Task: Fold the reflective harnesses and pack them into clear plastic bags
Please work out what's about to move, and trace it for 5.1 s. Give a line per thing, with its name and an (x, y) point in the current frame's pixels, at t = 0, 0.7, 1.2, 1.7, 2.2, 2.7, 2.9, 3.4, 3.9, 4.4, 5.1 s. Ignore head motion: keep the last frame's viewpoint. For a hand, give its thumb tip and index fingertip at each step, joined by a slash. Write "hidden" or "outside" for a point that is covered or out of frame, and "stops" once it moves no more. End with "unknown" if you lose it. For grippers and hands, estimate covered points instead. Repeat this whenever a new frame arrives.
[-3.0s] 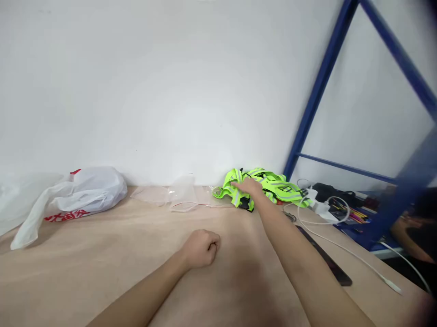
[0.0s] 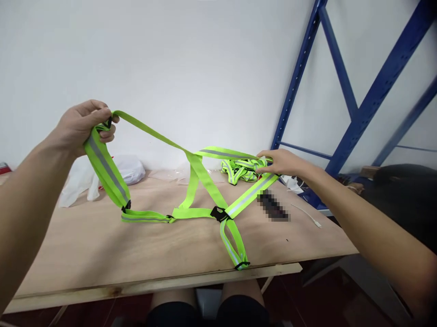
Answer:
neon green reflective harness: (195, 169) (165, 170) (168, 179) (181, 174) (173, 161) (174, 180) (168, 183) (159, 178) (164, 203) (165, 208) (169, 184)
left hand: (114, 113)/(105, 113) (41, 115)/(42, 105) unknown
right hand: (257, 168)/(256, 161) (281, 156)/(281, 155) (283, 164)/(290, 161) (297, 140)/(303, 139) (299, 145)/(306, 142) (290, 159)/(294, 160) (279, 167)/(286, 172) (287, 181)/(287, 166) (291, 182)/(290, 182) (283, 171)/(280, 172) (295, 152)/(297, 152)

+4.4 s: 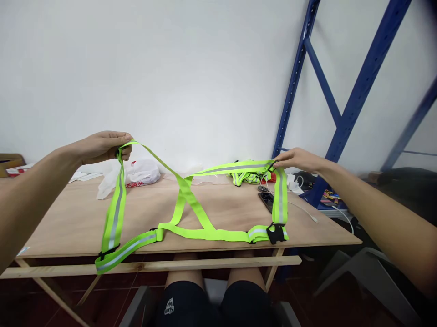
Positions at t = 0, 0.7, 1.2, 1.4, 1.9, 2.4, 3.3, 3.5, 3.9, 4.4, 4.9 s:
neon green reflective harness: (185, 189) (188, 172) (182, 181) (189, 195) (191, 205) (192, 206) (191, 206) (192, 204) (194, 202) stops
left hand: (134, 140)/(123, 149) (111, 139)/(111, 134) unknown
right hand: (271, 166)/(272, 168) (279, 151)/(284, 152) (291, 151)/(294, 150) (264, 167)/(267, 171) (234, 186)/(236, 189) (238, 188)/(239, 185) (274, 227)/(277, 223) (271, 229)/(274, 227) (275, 228)/(272, 227) unknown

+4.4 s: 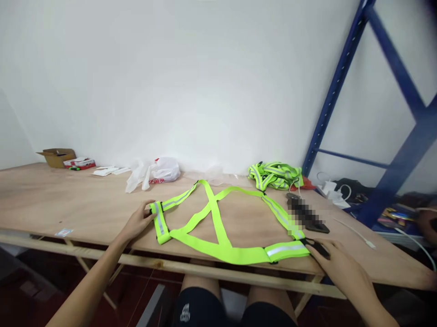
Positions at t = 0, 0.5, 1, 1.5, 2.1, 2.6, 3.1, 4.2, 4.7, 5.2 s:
left hand: (158, 211)/(156, 202) (152, 215)/(157, 210) (133, 210)/(140, 208) (138, 215)/(143, 206) (176, 234)/(174, 229) (169, 226)/(164, 228) (170, 235)/(168, 231) (152, 233)/(158, 226) (135, 215)/(132, 209) (144, 212)/(129, 214)

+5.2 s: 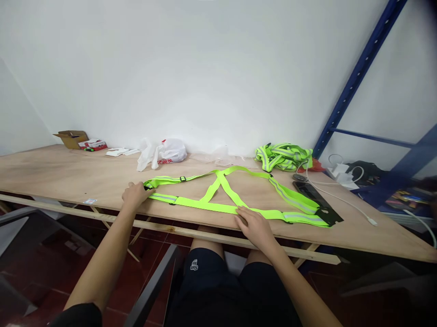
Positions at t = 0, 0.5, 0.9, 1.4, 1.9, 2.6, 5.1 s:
left hand: (156, 187)/(143, 189) (148, 186)/(140, 181) (141, 185)/(137, 183) (164, 195)/(166, 193) (154, 195)/(153, 194) (152, 192)/(153, 191) (169, 168)/(165, 171)
right hand: (237, 216)/(233, 211) (238, 216)/(234, 211) (238, 216)/(235, 211) (238, 216)/(235, 211) (237, 216)/(235, 211) (238, 217)/(234, 212) (321, 203)/(316, 196)

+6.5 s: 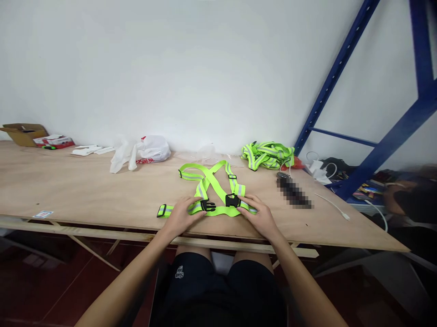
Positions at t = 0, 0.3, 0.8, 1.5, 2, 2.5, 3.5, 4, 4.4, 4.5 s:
neon green reflective harness: (210, 182) (212, 182) (213, 182) (212, 183) (213, 182) (216, 184) (217, 189) stops
left hand: (206, 211)/(204, 199) (215, 206)/(213, 195) (218, 205)/(215, 196) (218, 207)/(218, 198) (223, 204)/(221, 195) (225, 205)/(224, 194) (218, 219)/(218, 194) (180, 217)/(185, 206) (182, 207)/(183, 199) (183, 204)/(182, 197)
right hand: (238, 207)/(236, 196) (240, 207)/(238, 196) (242, 205)/(240, 195) (241, 208)/(237, 198) (242, 205)/(239, 196) (247, 205)/(244, 193) (260, 232)/(252, 204) (268, 231)/(258, 215) (264, 215)/(260, 203) (265, 211)/(262, 197)

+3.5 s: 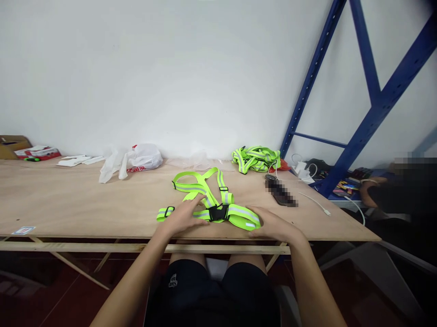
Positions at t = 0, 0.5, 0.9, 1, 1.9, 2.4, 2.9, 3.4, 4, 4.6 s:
neon green reflective harness: (207, 193) (205, 193) (205, 192) (205, 193) (205, 192) (209, 195) (212, 198) (213, 200) (213, 198) (212, 202)
left hand: (208, 222)/(208, 198) (171, 223)/(177, 212) (173, 213)/(174, 205) (174, 210)/(173, 203) (172, 200)/(172, 196) (168, 201)/(168, 196) (166, 220)/(167, 208) (167, 234)/(172, 221) (175, 233)/(180, 211) (226, 256)/(234, 226)
right hand: (249, 233)/(242, 206) (257, 231)/(247, 216) (251, 216)/(247, 204) (251, 211)/(249, 198) (265, 191)/(258, 183) (275, 197)/(270, 188) (270, 224)/(263, 217) (269, 233)/(262, 216) (267, 226)/(260, 218) (230, 193)/(226, 193)

